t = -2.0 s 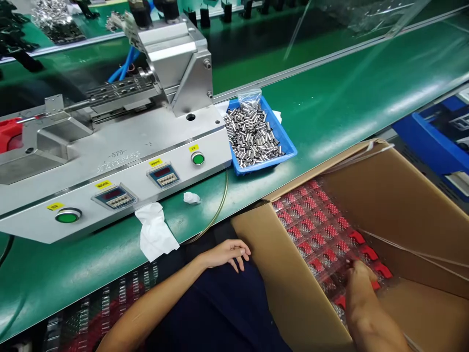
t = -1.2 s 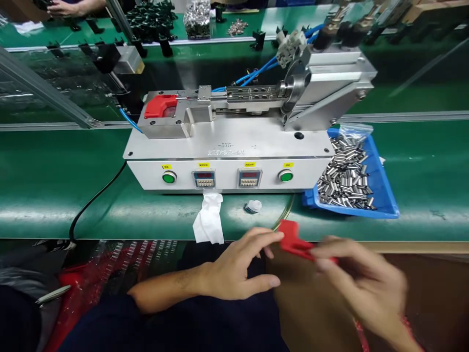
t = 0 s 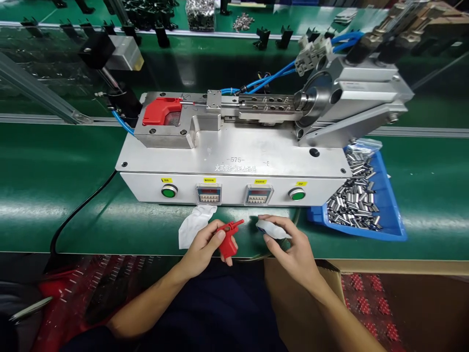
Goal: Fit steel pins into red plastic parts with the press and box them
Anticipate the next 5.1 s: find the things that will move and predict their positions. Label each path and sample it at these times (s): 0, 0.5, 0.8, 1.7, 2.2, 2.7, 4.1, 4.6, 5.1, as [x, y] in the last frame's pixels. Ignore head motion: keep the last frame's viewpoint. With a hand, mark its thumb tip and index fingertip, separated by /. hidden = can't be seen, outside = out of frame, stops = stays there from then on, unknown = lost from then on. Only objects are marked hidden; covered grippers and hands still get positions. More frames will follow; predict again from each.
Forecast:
left hand: [225, 230]/[228, 238] [230, 235]/[230, 234] [231, 241]/[235, 235] stops
right hand: [265, 231]/[262, 221] [276, 232]/[267, 230] [279, 233]/[270, 235] [276, 234]/[270, 235] [275, 232]/[271, 240] [271, 232]/[270, 241] [267, 234]/[266, 241] stops

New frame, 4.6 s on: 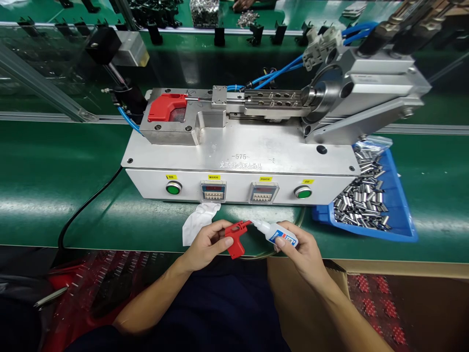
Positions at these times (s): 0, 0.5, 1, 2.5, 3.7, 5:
red plastic part: [236, 238] [235, 238] [236, 237] [235, 237] [247, 244] [231, 237]
white glue bottle: [278, 234] [277, 233] [276, 233] [294, 232] [311, 244] [278, 225]
left hand: [234, 237]/[237, 233] [235, 238]/[238, 233] [234, 239]/[238, 233] [234, 237]/[237, 233] [247, 243]/[250, 241] [230, 228]/[237, 231]
right hand: [274, 233]/[273, 241] [273, 233]/[273, 241] [273, 233]/[272, 241] [298, 231]/[284, 231] [297, 236]/[295, 238] [273, 226]/[270, 219]

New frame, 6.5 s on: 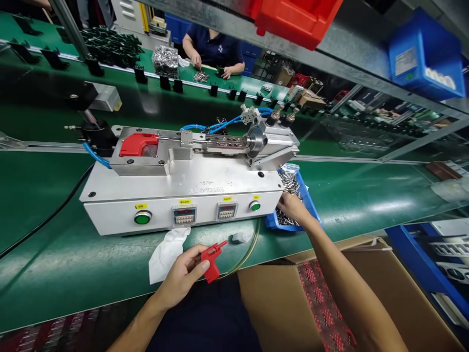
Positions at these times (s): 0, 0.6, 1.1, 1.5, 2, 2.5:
steel pin: hidden hidden [292, 202] [275, 192] [192, 126] [163, 131]
right hand: [275, 202]/[274, 204] [275, 206]/[276, 207] [289, 203]/[288, 196] [271, 192]/[277, 190] [192, 123]/[192, 124] [169, 130]/[166, 136]

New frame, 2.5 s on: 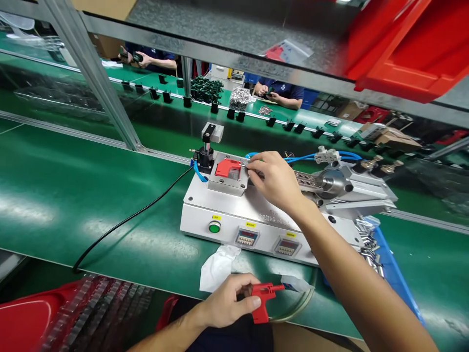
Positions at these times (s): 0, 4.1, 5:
red plastic part: [262, 299] [227, 171] [227, 171]
steel pin: [246, 166] [261, 173] [261, 173]
left hand: [263, 302]/[262, 298] [234, 193]/[237, 191] [217, 224]/[218, 225]
right hand: [253, 167]/[246, 170] [335, 306]/[326, 299] [322, 253]/[320, 251]

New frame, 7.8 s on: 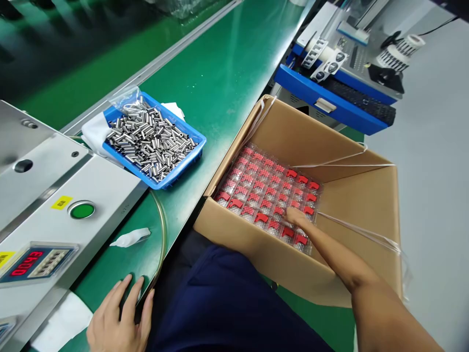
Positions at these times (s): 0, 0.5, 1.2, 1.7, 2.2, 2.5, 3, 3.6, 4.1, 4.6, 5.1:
red plastic part: hidden hidden [72, 349] [74, 308] [68, 310] [68, 311] [74, 308] [68, 311] [86, 304] [87, 305] [78, 307]
white glue bottle: [132, 238] [132, 238] [132, 238] [123, 227] [115, 245] [112, 249] [106, 254] [101, 245] stops
left hand: [148, 284]/[142, 275] [136, 282]/[138, 267] [104, 337]/[131, 287] [66, 326]/[84, 298] [51, 323]/[81, 308] [51, 323]/[83, 307] [60, 320]/[86, 306] [55, 322]/[78, 311] [81, 311]/[88, 303] [80, 315]/[90, 303] [75, 318]/[82, 307]

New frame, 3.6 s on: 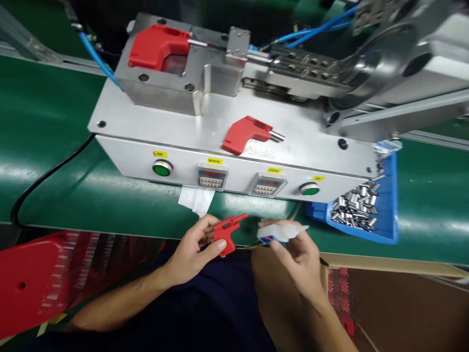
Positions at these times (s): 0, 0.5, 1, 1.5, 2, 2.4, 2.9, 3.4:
red plastic part: [156, 46] [156, 46] [156, 46] [156, 46] [156, 46] [151, 34] [246, 111] [260, 117]
red plastic part: [226, 234] [221, 232] [223, 235] [223, 233] [223, 232] [224, 232] [174, 202] [184, 32]
white glue bottle: [280, 233] [269, 223] stops
steel pin: hidden hidden [346, 202] [305, 111] [199, 26] hidden hidden hidden
left hand: [226, 238]/[221, 235] [220, 236]/[218, 230] [220, 239]/[220, 233] [220, 239]/[220, 232] [218, 240]/[216, 232] [218, 241]/[218, 230] [165, 208]/[178, 179] outside/[186, 26]
right hand: [270, 235]/[269, 227] [320, 226]/[314, 219] [345, 199]/[345, 200] [310, 109]/[302, 109] [206, 27]/[198, 42] [164, 20]/[171, 36] [268, 99]/[261, 108] [287, 125]/[275, 105]

